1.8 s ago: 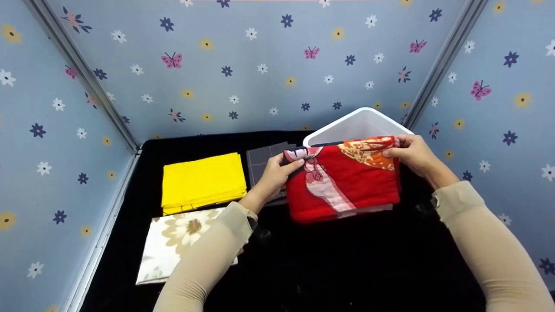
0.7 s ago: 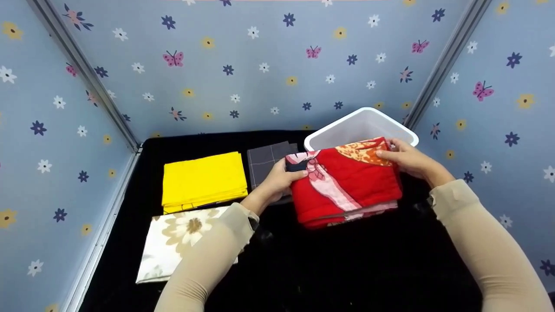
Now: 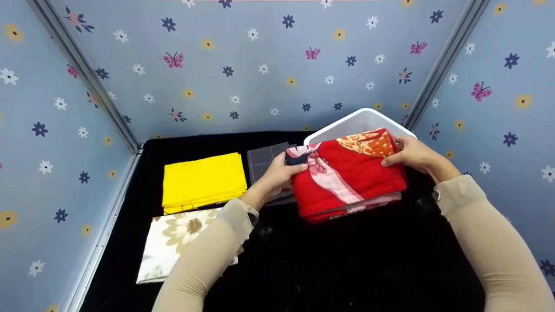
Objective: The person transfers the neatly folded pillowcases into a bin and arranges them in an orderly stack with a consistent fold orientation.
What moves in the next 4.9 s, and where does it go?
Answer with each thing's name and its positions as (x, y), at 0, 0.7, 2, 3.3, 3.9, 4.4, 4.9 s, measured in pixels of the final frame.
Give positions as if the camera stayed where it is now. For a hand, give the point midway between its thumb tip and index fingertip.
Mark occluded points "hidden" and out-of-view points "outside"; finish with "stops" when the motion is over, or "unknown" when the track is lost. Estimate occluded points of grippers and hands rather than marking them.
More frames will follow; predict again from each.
red patterned pillowcase: (347, 174) (357, 152) (367, 123) (363, 134) (367, 138) (365, 151) (365, 151)
left hand: (299, 155) (303, 142) (312, 126) (320, 138) (319, 137) (310, 134) (304, 137)
right hand: (374, 150) (383, 121) (391, 90) (382, 108) (380, 114) (374, 117) (364, 118)

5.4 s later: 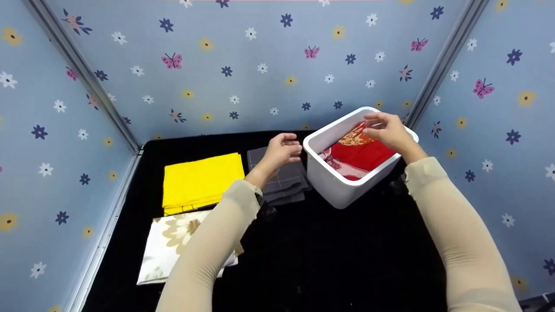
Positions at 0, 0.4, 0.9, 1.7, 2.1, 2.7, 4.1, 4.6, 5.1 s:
left hand: (294, 138) (283, 143) (268, 149) (253, 157) (244, 160) (228, 166) (202, 181) (188, 187) (176, 196)
right hand: (357, 121) (349, 126) (338, 132) (320, 145) (312, 150) (295, 157) (268, 175) (259, 181) (253, 188)

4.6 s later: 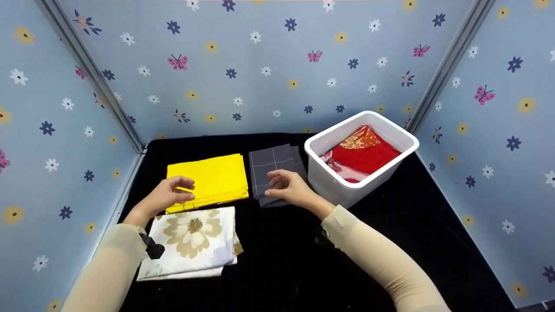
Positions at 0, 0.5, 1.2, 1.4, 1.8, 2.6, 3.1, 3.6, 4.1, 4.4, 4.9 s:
left hand: (189, 186) (178, 195) (166, 204) (163, 206) (161, 210) (159, 218) (160, 217) (156, 221) (155, 222) (156, 220) (160, 213)
right hand: (260, 181) (254, 188) (242, 197) (240, 201) (235, 206) (227, 211) (227, 213) (227, 211) (222, 218) (220, 223) (221, 218)

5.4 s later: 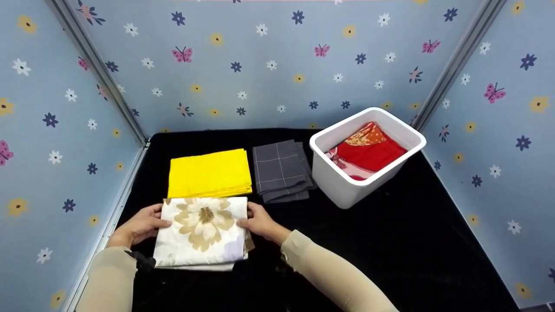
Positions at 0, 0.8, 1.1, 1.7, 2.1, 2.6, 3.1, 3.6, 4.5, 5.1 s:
white floral pillowcase: (203, 232) (206, 222) (211, 213) (220, 195) (228, 186) (239, 176) (250, 169) (263, 166) (288, 159) (306, 157)
left hand: (168, 210) (173, 199) (176, 189) (185, 170) (191, 162) (203, 153) (213, 147) (223, 146) (246, 143) (262, 143)
right hand: (230, 212) (235, 208) (240, 200) (251, 183) (259, 174) (270, 165) (281, 159) (293, 154) (319, 147) (335, 142)

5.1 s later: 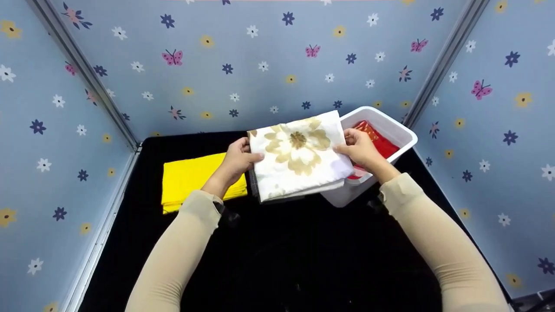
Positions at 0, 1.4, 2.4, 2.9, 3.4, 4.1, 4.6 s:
white floral pillowcase: (300, 157) (332, 159) (346, 140) (352, 133) (357, 131) (356, 136) (354, 140)
left hand: (256, 145) (287, 147) (301, 136) (309, 132) (313, 132) (318, 139) (318, 142)
right hand: (328, 142) (355, 145) (374, 119) (380, 110) (384, 106) (381, 117) (379, 126)

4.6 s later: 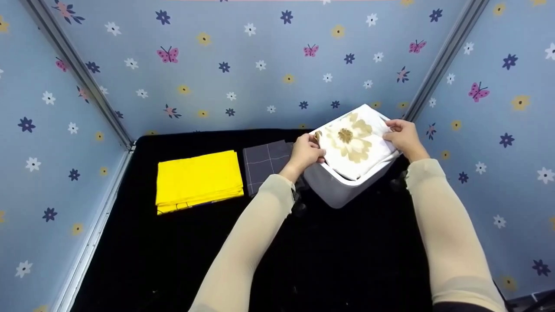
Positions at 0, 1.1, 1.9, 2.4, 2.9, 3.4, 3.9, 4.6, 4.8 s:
white floral pillowcase: (354, 143) (357, 155) stops
left hand: (316, 143) (306, 141) (294, 145) (286, 148) (276, 154) (266, 159) (257, 163) (248, 173) (248, 174)
right hand: (377, 127) (371, 126) (355, 128) (344, 130) (333, 136) (319, 141) (306, 147) (290, 162) (289, 166)

